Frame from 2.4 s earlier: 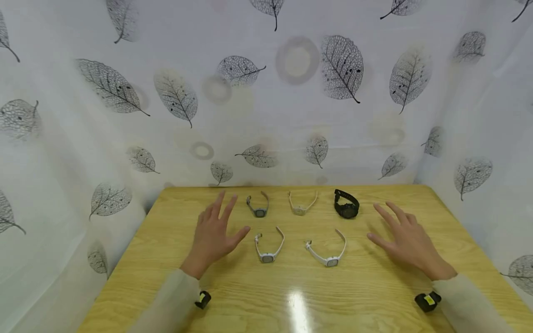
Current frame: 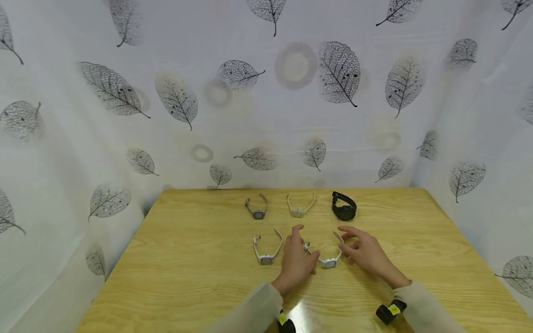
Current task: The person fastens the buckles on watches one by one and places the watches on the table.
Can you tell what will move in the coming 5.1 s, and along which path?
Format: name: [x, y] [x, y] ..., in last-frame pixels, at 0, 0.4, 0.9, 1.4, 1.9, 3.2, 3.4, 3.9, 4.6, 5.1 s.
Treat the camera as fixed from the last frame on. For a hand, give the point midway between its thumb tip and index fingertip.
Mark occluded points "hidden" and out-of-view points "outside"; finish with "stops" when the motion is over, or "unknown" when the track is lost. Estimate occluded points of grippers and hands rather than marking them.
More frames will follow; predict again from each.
white wristwatch: [329, 263] [329, 263] [329, 262] [328, 261] [330, 257] [332, 247] [331, 246] [331, 247] [330, 251] [326, 249]
left hand: [311, 239] [314, 247] [315, 247] [315, 244] [315, 236] [316, 219] [317, 220] [321, 223] stops
right hand: [338, 237] [338, 241] [339, 242] [339, 238] [341, 231] [341, 224] [337, 227] [332, 228] [330, 231] [331, 235]

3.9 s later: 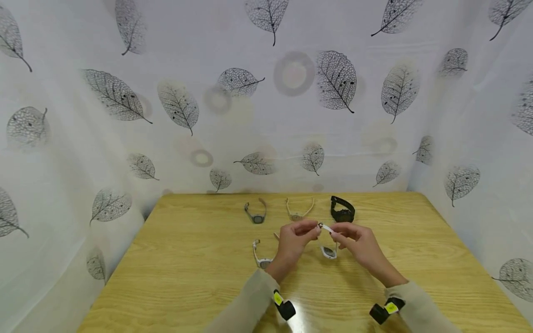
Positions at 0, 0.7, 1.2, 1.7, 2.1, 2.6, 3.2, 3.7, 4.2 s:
white wristwatch: [330, 250] [328, 253] [325, 251] [326, 251] [323, 251] [324, 251] [324, 251] [322, 251] [315, 245]
left hand: [320, 226] [323, 231] [322, 228] [322, 231] [321, 230] [323, 234] [324, 237] [325, 234] [323, 231]

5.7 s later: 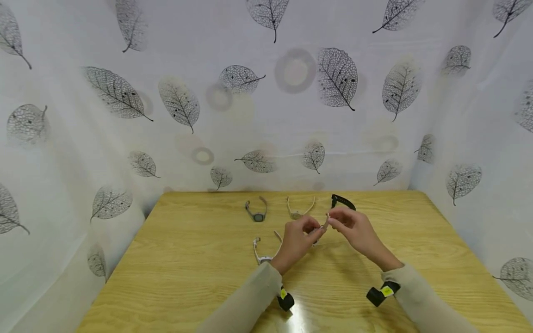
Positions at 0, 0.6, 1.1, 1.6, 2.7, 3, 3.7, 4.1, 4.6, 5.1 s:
right hand: [328, 218] [330, 218] [328, 221] [329, 221] [330, 221] [328, 224] [330, 234] [331, 229] stops

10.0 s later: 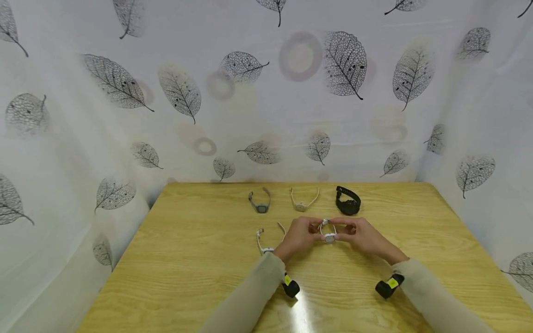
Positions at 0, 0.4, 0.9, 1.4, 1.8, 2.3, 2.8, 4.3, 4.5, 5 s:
left hand: [325, 230] [325, 232] [325, 232] [325, 229] [319, 221] [311, 218] [293, 215] [260, 226] [260, 229] [261, 235]
right hand: [332, 229] [331, 231] [331, 231] [332, 229] [333, 224] [333, 221] [320, 220] [286, 229] [282, 231] [278, 235]

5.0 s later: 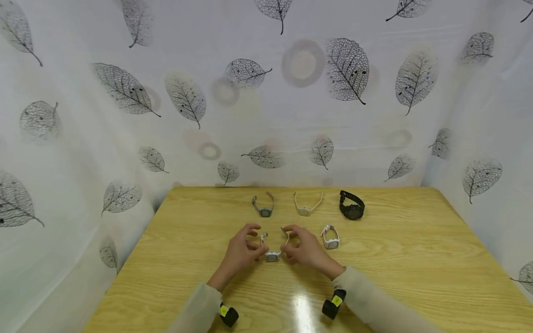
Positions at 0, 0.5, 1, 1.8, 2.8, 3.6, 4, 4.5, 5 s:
white wristwatch: [272, 255] [274, 250] [275, 248] [275, 251] [282, 249] [286, 249] [286, 250] stops
left hand: [264, 239] [265, 243] [265, 243] [264, 244] [270, 229] [275, 224] stops
right hand: [280, 239] [281, 241] [282, 241] [281, 238] [288, 226] [293, 223] stops

